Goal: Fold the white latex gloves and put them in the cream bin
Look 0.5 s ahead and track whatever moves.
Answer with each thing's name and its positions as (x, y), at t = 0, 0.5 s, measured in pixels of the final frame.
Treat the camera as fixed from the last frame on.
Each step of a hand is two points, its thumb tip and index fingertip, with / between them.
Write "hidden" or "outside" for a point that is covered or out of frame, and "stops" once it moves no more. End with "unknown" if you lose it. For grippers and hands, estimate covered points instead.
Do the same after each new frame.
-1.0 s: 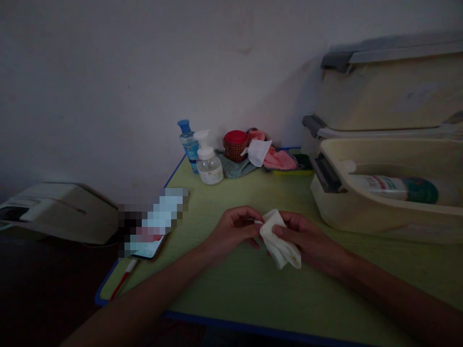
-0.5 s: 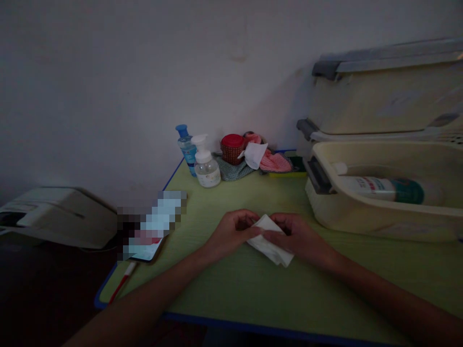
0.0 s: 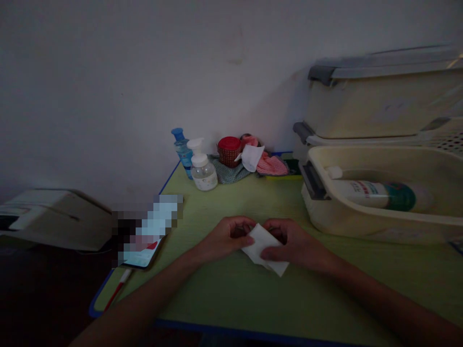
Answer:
white latex gloves: (264, 249) (272, 255)
left hand: (259, 244)/(257, 230) (267, 249)/(265, 232)
right hand: (259, 255)/(260, 240) (271, 267)/(267, 250)

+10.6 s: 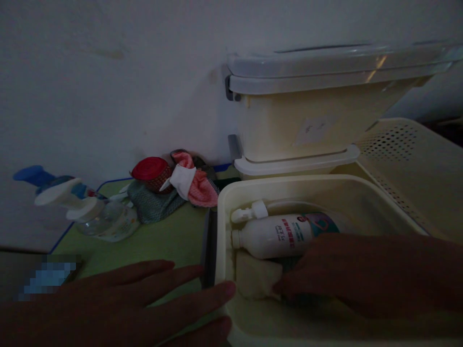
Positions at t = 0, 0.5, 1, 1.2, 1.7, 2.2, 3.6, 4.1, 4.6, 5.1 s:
clear bottle with white pump: (101, 216) (101, 216) (101, 216) (101, 216) (101, 216) (101, 216) (112, 211) (145, 214) (161, 237) (154, 238)

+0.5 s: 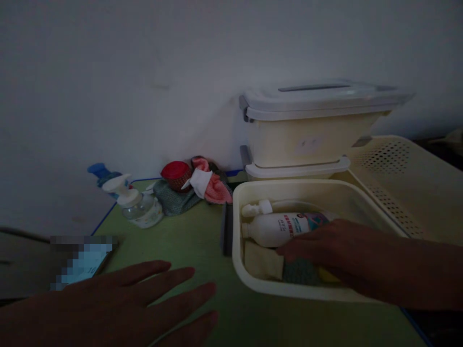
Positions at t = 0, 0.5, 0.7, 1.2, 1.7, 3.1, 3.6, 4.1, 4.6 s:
clear bottle with white pump: (139, 207) (139, 207) (139, 207) (139, 207) (139, 207) (145, 203) (171, 206) (185, 224) (180, 224)

